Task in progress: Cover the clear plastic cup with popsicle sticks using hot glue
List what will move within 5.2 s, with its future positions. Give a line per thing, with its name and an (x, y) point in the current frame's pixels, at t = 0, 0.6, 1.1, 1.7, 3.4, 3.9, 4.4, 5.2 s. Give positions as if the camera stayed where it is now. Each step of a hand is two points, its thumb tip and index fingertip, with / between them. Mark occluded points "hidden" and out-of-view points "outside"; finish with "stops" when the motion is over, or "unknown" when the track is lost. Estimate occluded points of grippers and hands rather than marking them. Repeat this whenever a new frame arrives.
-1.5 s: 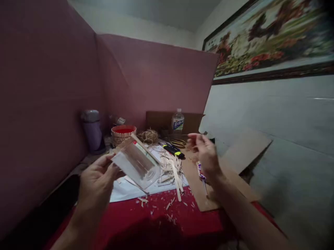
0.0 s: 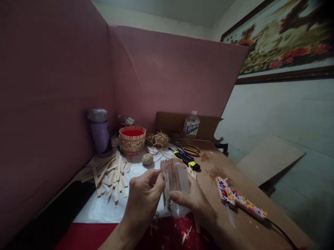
clear plastic cup partly covered with popsicle sticks: (176, 185) (176, 189) (180, 184) (179, 181) (174, 175) (171, 172) (167, 172) (165, 171)
left hand: (164, 175)/(169, 176) (164, 177)/(168, 184) (165, 180)/(172, 173) (169, 176)/(173, 173) (161, 173)/(167, 169) (159, 169)/(163, 166) (158, 168)/(161, 167) (158, 168)/(161, 169)
right hand: (171, 195)/(168, 170) (171, 191)/(167, 173) (173, 205)/(178, 161) (168, 198)/(182, 160) (165, 191)/(174, 160) (162, 187)/(169, 158) (159, 186)/(167, 158) (159, 185)/(166, 158)

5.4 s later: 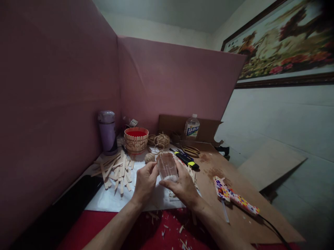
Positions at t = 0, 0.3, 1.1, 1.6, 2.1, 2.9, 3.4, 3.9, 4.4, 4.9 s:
clear plastic cup partly covered with popsicle sticks: (168, 168) (166, 167) (167, 168) (167, 168) (168, 169) (168, 168) (172, 175) (170, 176) (163, 173) (171, 171)
left hand: (160, 165)/(162, 166) (160, 165)/(163, 166) (160, 165)/(163, 166) (160, 166)/(163, 168) (161, 165)/(163, 170) (160, 166)/(163, 168) (159, 159)/(158, 158) (167, 167)/(172, 163) (164, 164)/(163, 159) (172, 183)/(168, 156)
right hand: (160, 179)/(167, 156) (160, 180)/(168, 156) (160, 180)/(169, 156) (161, 180)/(168, 159) (161, 181)/(168, 160) (161, 181)/(169, 159) (176, 171)/(167, 161) (180, 167)/(168, 168) (174, 169)/(172, 167) (166, 184)/(174, 158)

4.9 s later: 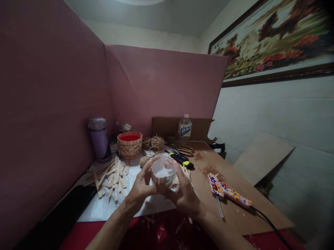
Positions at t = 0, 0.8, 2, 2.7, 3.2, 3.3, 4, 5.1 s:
clear plastic cup partly covered with popsicle sticks: (163, 173) (167, 182) (149, 164) (156, 167) (160, 173) (161, 173) (163, 176) (165, 180)
short wooden stick piece: hidden hidden hidden (187, 168) (183, 165) (183, 163) (177, 178) (172, 188)
left hand: (164, 185)/(160, 158) (173, 200)/(166, 163) (162, 173)/(147, 154) (166, 178)/(152, 158) (170, 184)/(159, 161) (172, 186)/(161, 162) (168, 186)/(159, 159) (169, 191)/(162, 162)
right hand: (160, 187)/(167, 159) (170, 188)/(171, 161) (191, 167)/(191, 172) (189, 168)/(186, 169) (184, 158)/(184, 163) (184, 159)/(183, 164) (185, 179)/(181, 178) (182, 186)/(175, 188)

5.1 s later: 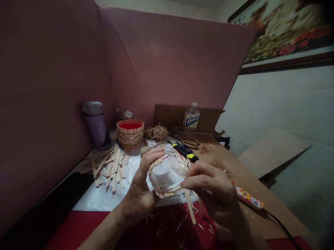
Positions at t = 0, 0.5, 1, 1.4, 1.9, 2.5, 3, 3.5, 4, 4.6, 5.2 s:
clear plastic cup partly covered with popsicle sticks: (167, 176) (166, 175) (164, 176) (163, 174) (161, 174) (160, 175) (160, 176) (158, 174) (150, 159) (158, 173) (164, 177)
short wooden stick piece: (176, 188) (175, 187) (178, 188) (181, 188) (176, 185) (176, 189) (174, 191) (178, 189) (204, 146) hidden hidden
left hand: (172, 189)/(165, 156) (172, 190)/(164, 156) (171, 190)/(163, 156) (171, 189)/(161, 154) (172, 190)/(159, 153) (169, 194)/(157, 155) (171, 191)/(159, 154) (170, 189)/(157, 153) (162, 169)/(152, 151) (163, 162)/(160, 154) (158, 158)/(171, 155)
right hand: (189, 188)/(180, 189) (191, 185)/(180, 188) (192, 186)/(183, 189) (194, 185)/(189, 188) (189, 184)/(183, 188) (188, 188)/(181, 193) (188, 188)/(181, 192) (192, 187)/(186, 191) (207, 151)/(206, 149) (178, 161)/(174, 157) (169, 174)/(170, 155)

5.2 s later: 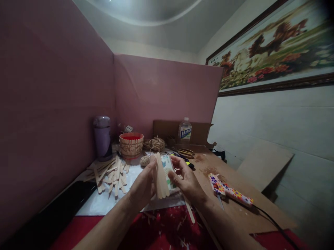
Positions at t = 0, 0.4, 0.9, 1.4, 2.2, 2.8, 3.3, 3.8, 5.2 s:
clear plastic cup partly covered with popsicle sticks: (164, 176) (167, 185) (169, 190) stops
left hand: (159, 158)/(169, 158) (166, 164)/(176, 167) (171, 170)/(176, 169) (173, 171)/(176, 171) stops
right hand: (169, 170)/(169, 158) (179, 162)/(171, 164) (175, 164)/(176, 169) (174, 165)/(176, 170) stops

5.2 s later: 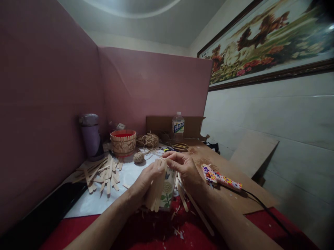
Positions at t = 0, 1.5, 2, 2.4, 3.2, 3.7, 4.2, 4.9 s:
clear plastic cup partly covered with popsicle sticks: (160, 185) (162, 185) (162, 181) (154, 163) (159, 164) (158, 161) (153, 161) (133, 153)
left hand: (166, 166)/(168, 164) (161, 162)/(168, 164) (165, 169)/(166, 159) (160, 170)/(150, 149) (155, 162)/(150, 148) (170, 173)/(158, 155) (161, 166)/(151, 151) (133, 149)/(130, 140)
right hand: (166, 161)/(167, 164) (166, 160)/(165, 162) (169, 157)/(166, 157) (166, 159)/(164, 151) (154, 174)/(159, 156) (156, 175)/(162, 158) (151, 181)/(160, 151) (181, 150)/(178, 150)

